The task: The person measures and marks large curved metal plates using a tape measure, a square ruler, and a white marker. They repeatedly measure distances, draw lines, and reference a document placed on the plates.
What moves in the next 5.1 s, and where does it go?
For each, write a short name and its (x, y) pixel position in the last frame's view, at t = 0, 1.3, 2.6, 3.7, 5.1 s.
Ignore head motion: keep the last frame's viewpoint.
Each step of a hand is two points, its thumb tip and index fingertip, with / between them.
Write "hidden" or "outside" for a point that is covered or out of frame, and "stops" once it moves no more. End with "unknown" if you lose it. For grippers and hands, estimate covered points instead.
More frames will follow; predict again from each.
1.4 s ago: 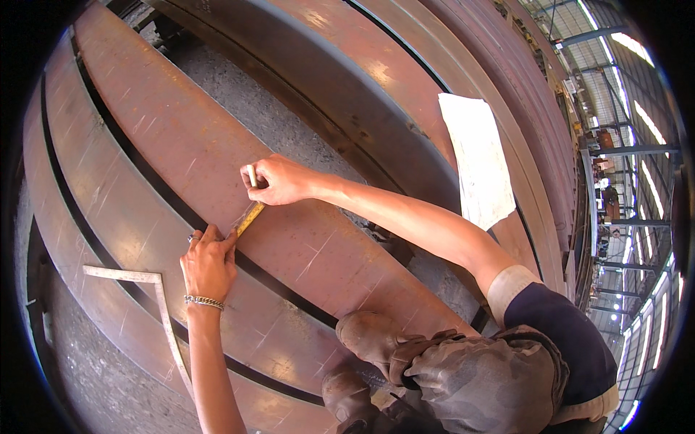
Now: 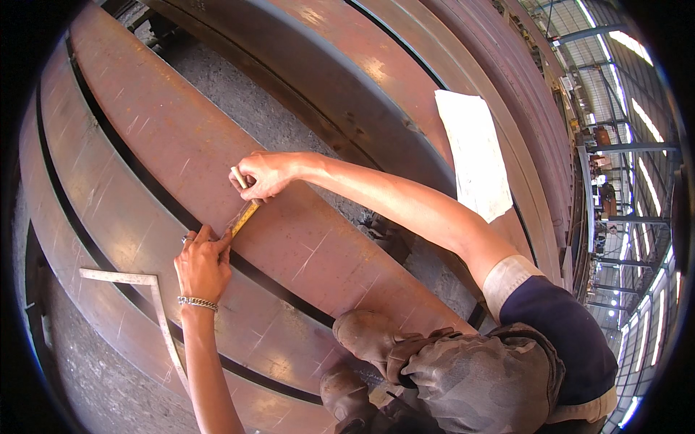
yellow tape measure: (227, 238) (213, 300) (194, 380) (203, 330) (201, 330)
white chalk marker: (239, 178) (306, 97) (268, 202) (266, 219) (253, 225)
left hand: (223, 251)/(229, 235) (227, 282)/(198, 250) (207, 365)/(181, 349) (220, 323)/(204, 306) (218, 322)/(202, 304)
right hand: (247, 197)/(253, 195) (286, 101)/(290, 106) (281, 195)/(259, 167) (282, 217)/(258, 196) (264, 230)/(250, 201)

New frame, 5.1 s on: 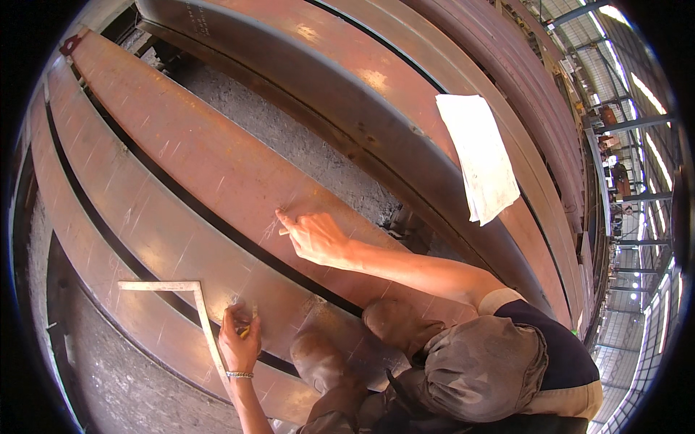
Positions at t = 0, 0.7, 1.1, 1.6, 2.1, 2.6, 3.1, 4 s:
yellow tape measure: (243, 327) (248, 332) (281, 319) (276, 329) (268, 342) stops
white chalk marker: (285, 231) (277, 258) (277, 260) (295, 255) (330, 222) (323, 252) (272, 262) (370, 288)
L-shaped metal square ruler: (202, 309) (202, 309) (202, 309) (202, 309) (204, 302) (188, 282) (28, 261) (282, 253)
left hand: (257, 321)/(242, 305) (264, 321)/(256, 315) (284, 313)/(274, 308) (259, 315)/(252, 309) (219, 342)/(201, 330) (209, 320)/(199, 310) (59, 282)/(72, 243) (306, 272)/(305, 264)
right hand: (296, 235)/(281, 210) (284, 262)/(266, 240) (290, 261)/(270, 237) (296, 259)/(297, 253) (328, 230)/(327, 227) (318, 261)/(317, 256) (260, 281)/(262, 263) (364, 297)/(370, 287)

